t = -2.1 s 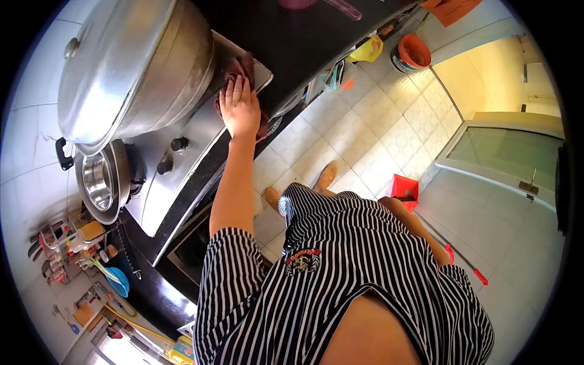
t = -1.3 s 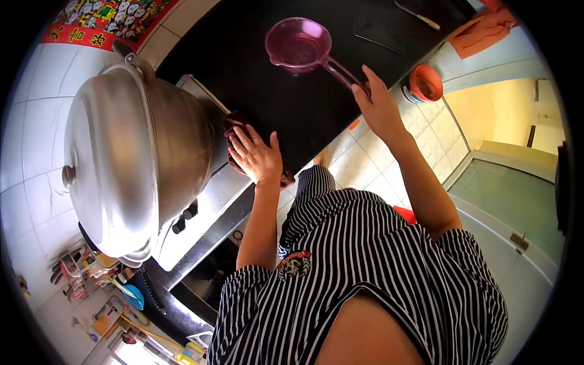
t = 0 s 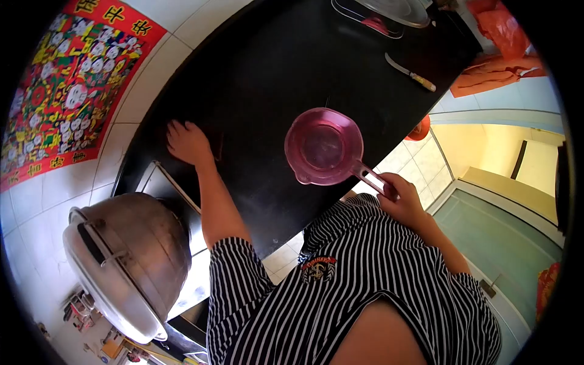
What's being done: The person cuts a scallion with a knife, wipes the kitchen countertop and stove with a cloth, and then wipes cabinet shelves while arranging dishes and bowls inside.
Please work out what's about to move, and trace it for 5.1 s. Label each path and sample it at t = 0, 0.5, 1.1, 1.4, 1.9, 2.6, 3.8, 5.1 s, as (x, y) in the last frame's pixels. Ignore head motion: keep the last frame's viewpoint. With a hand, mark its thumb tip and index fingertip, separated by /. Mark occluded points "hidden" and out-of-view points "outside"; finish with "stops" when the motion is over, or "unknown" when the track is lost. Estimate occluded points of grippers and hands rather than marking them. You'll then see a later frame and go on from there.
dark maroon cloth: (199, 144) (284, 45) (262, 98) (253, 193) (247, 158) (277, 227) hidden hidden
pink plastic water ladle: (326, 148) (388, 151) (375, 136) (342, 131) (359, 135) (302, 161) (242, 362) outside
left hand: (186, 124)/(171, 124) (292, 26)/(283, 16) (263, 101)/(254, 84) (273, 204)/(260, 191) (240, 127)/(217, 121) (255, 232)/(247, 222) (322, 342)/(322, 339) (316, 350)/(317, 345)
right hand: (379, 198)/(379, 177) (416, 217)/(423, 199) (416, 203)/(423, 183) (403, 187)/(403, 166) (406, 199)/(411, 177) (371, 215)/(365, 194) outside outside

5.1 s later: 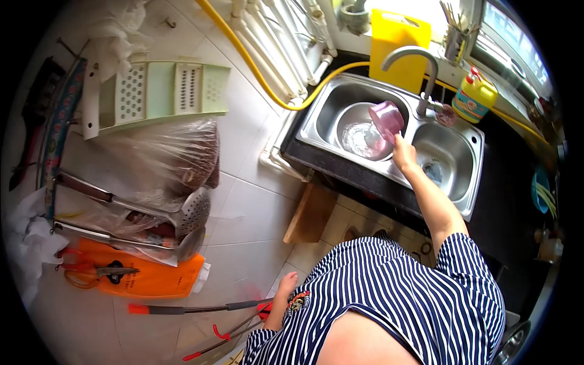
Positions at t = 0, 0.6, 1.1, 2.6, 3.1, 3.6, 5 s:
pink plastic water ladle: (387, 120) (384, 114) (348, 146) (188, 162) (171, 170) (155, 206) hidden
left hand: (296, 275)/(296, 272) (318, 233)/(317, 225) (359, 150)/(361, 140) (99, 124)/(130, 129) (100, 130)/(123, 138) (239, 225)/(217, 215) outside
right hand: (397, 146)/(395, 139) (404, 149)/(399, 135) (399, 159)/(378, 164) (393, 181)/(385, 180) (392, 187)/(385, 185) unknown

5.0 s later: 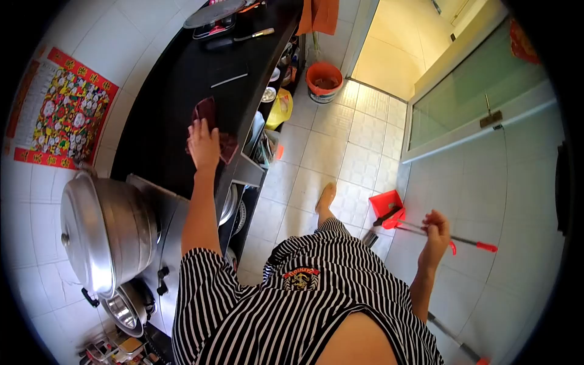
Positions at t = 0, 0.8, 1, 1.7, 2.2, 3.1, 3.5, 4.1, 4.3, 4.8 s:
dark maroon cloth: (210, 126) (197, 119) (179, 110) (168, 90) stops
orange peeler: (250, 7) (250, 7) (250, 7) (250, 7) (250, 17) outside outside outside outside hidden
left hand: (215, 131)/(207, 120) (206, 112)/(194, 110) (184, 99)/(174, 100) (185, 88)/(176, 90) (219, 90)/(205, 90) (220, 69)/(209, 67) (216, 83)/(204, 83) (222, 76)/(212, 76) (219, 75)/(211, 76) unknown
right hand: (432, 226)/(432, 212) (319, 67)/(312, 65) (295, 54)/(288, 53) (261, 12)/(260, 9) (250, 16)/(248, 16) outside outside outside outside unknown

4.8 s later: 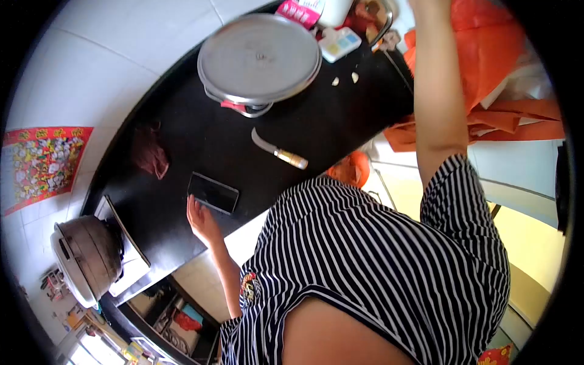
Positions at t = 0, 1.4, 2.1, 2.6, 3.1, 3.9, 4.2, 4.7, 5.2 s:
dark maroon cloth: (149, 151) (149, 151) (149, 151) (149, 151) (149, 151) (149, 151) (149, 151) (148, 166) (164, 221)
small curved knife with yellow handle: (277, 151) (338, 130) (269, 77) hidden hidden hidden hidden hidden hidden
round metal lid: (259, 57) (262, 57) (251, 39) (250, 57) (236, 69) stops

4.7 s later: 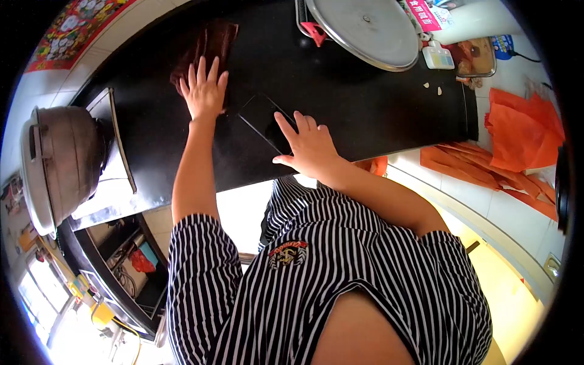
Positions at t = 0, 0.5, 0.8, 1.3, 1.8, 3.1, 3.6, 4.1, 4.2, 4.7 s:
dark maroon cloth: (206, 58) (189, 139) (237, 67) (292, 146) (159, 121) (390, 144) (435, 136) (434, 138) (434, 137) (412, 148)
smartphone: (266, 121) (288, 129) (358, 145) (342, 128) (313, 128) (263, 89) stops
garlic clove: (439, 90) (439, 90) (439, 90) (439, 90) (439, 90) (439, 90) (439, 90) (442, 97) (442, 96) (425, 111)
left hand: (224, 75)/(214, 57) (209, 151)/(183, 142) (272, 75)/(255, 53) (285, 165)/(291, 147) (168, 103)/(149, 98) (363, 124)/(375, 119) (431, 90)/(430, 81) (443, 97)/(443, 93) (443, 98)/(444, 95) (426, 119)/(425, 115)
right hand: (282, 156)/(284, 117) (302, 157)/(310, 119) (363, 173)/(376, 136) (346, 159)/(360, 117) (322, 165)/(337, 117) (365, 138)/(365, 120) (406, 128)/(408, 113) (403, 130)/(407, 116) (403, 130)/(407, 117) (402, 124)/(404, 111)

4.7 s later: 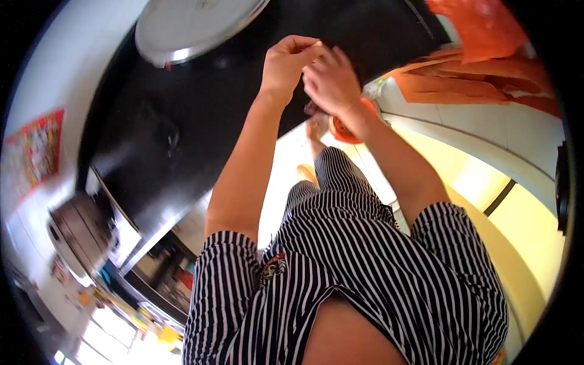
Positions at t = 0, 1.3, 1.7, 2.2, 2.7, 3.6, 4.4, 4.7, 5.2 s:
dark maroon cloth: (321, 100) (306, 101) (307, 105) (338, 92) (268, 82) (369, 14) (387, 23) (380, 18) (405, 83)
left hand: (319, 54)/(319, 49) (242, 118)/(244, 116) (241, 118)/(244, 116) (287, 183)/(288, 176) (212, 109)/(200, 93) stops
right hand: (308, 75)/(302, 59) (286, 76)/(274, 64) (291, 81)/(279, 67) (317, 82)/(306, 66) (250, 113)/(239, 96) (369, 2)/outside (376, 5)/outside (373, 4)/outside (417, 89)/(409, 90)

